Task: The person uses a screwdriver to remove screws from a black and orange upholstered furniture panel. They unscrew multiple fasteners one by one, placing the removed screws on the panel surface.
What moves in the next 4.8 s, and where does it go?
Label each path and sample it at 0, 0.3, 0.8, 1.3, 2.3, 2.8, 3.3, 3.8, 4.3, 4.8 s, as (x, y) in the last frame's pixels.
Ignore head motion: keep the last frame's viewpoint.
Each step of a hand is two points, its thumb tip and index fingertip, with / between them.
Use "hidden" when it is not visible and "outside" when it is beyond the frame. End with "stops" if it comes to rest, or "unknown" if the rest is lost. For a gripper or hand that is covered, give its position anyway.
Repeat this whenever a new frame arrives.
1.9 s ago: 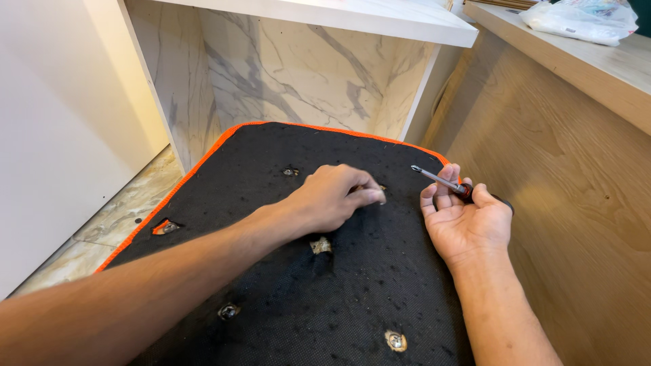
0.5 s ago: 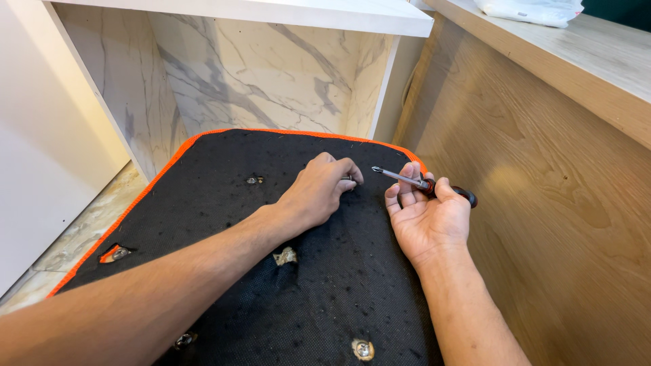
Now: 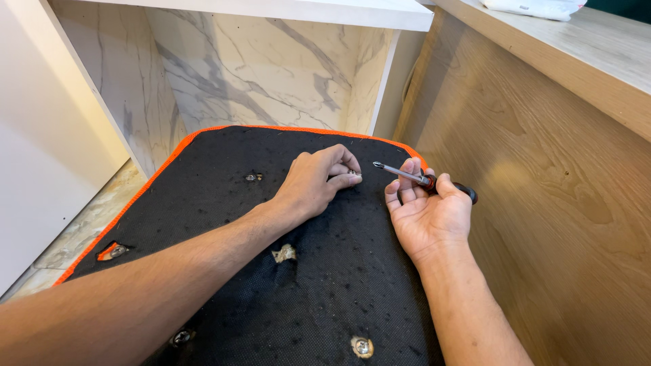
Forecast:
red and black screwdriver: (428, 182) (429, 182) (426, 147) (393, 116) (384, 116) (363, 123) (376, 115) (371, 115) (367, 115) (357, 120)
small dark screw: (352, 173) (353, 178) (357, 185) (355, 183) (351, 181) (350, 180) (350, 179) (349, 178) stops
left hand: (359, 177)/(352, 172) (363, 191)/(350, 179) (354, 181)/(354, 175) (348, 184)/(352, 167) (345, 185)/(350, 171) (342, 186)/(349, 173) (339, 189)/(349, 171) stops
right hand: (450, 175)/(430, 171) (452, 176)/(431, 172) (411, 144)/(415, 134) (381, 119)/(444, 37) (372, 121)/(419, 49) (355, 131)/(384, 51) (366, 124)/(404, 45) (360, 123)/(399, 43) (355, 122)/(390, 43) (345, 125)/(365, 44)

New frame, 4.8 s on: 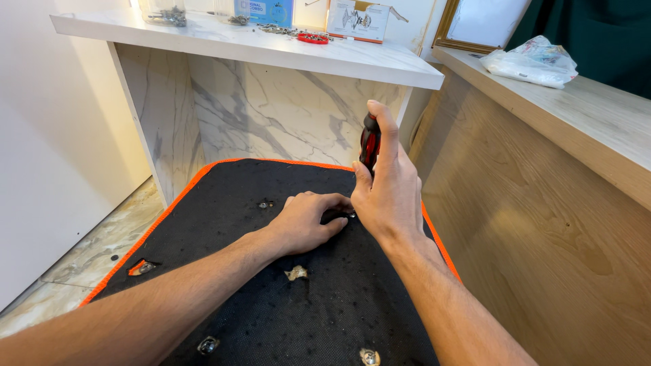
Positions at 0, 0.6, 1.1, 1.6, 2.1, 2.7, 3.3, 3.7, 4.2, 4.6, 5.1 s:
red and black screwdriver: (366, 163) (376, 158) (373, 157) (376, 153) (377, 150) (382, 151) (383, 155) (373, 153) (371, 150) (379, 153) (377, 154)
right hand: (355, 165)/(377, 103) (366, 162)/(401, 104) (366, 160)/(397, 100) (365, 149)/(392, 92) (365, 147)/(389, 99) (371, 151)/(402, 101) (376, 159)/(402, 107) (362, 154)/(387, 103) (362, 154)/(386, 100) (371, 148)/(392, 104) (370, 154)/(391, 101)

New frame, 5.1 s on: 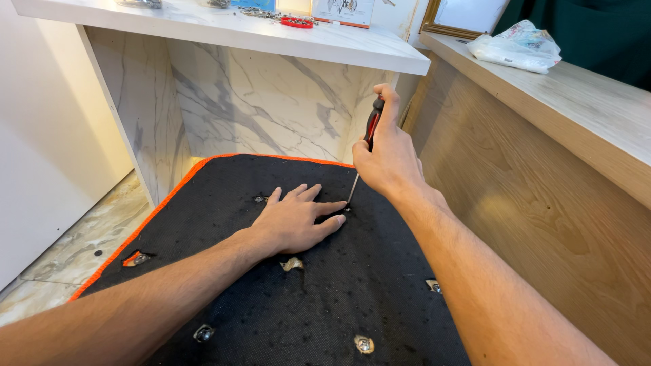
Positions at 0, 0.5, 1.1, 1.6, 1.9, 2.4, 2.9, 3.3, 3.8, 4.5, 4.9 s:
red and black screwdriver: (368, 142) (371, 140) (374, 147) (363, 143) (362, 145) (347, 123) (351, 136) (357, 139) (358, 140) (363, 153) (363, 154)
left hand: (341, 222)/(341, 205) (340, 222)/(341, 204) (339, 222)/(340, 203) (340, 221)/(342, 204) (339, 224)/(340, 204) (337, 221)/(339, 203) (335, 221)/(336, 202) (332, 220)/(320, 191) (331, 223)/(321, 198) stops
right hand: (360, 143)/(381, 88) (366, 139)/(384, 84) (362, 145)/(390, 100) (360, 144)/(379, 88) (360, 149)/(378, 91) (338, 136)/(349, 83) (348, 142)/(356, 84) (350, 145)/(371, 87) (346, 135)/(367, 93) (378, 107)/(368, 115) (383, 108)/(366, 120)

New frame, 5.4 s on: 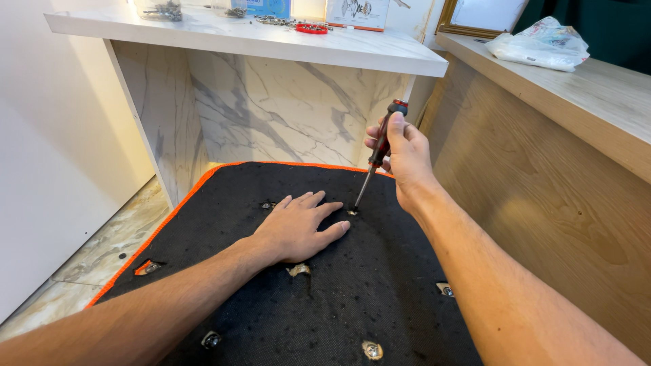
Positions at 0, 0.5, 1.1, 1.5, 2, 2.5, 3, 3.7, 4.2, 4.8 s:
right hand: (394, 110)/(380, 124) (398, 128)/(391, 130) (391, 122)/(400, 130) (384, 125)/(389, 128) (400, 125)/(395, 130) (401, 117)/(396, 124) (387, 120)/(389, 127) (401, 121)/(394, 124) (406, 121)/(393, 125) (394, 117)/(395, 126)

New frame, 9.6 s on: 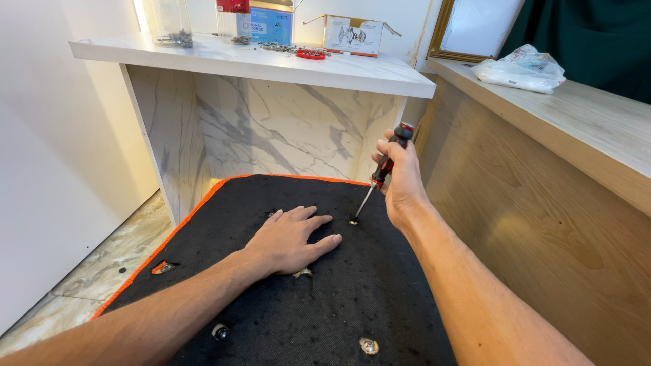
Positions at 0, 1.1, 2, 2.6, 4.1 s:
red and black screwdriver: (379, 175) (374, 174) (369, 173) (386, 181) (391, 180)
right hand: (383, 140)/(386, 135) (381, 139)/(382, 142) (372, 144)/(373, 149) (391, 138)/(395, 146) (417, 151)/(400, 154)

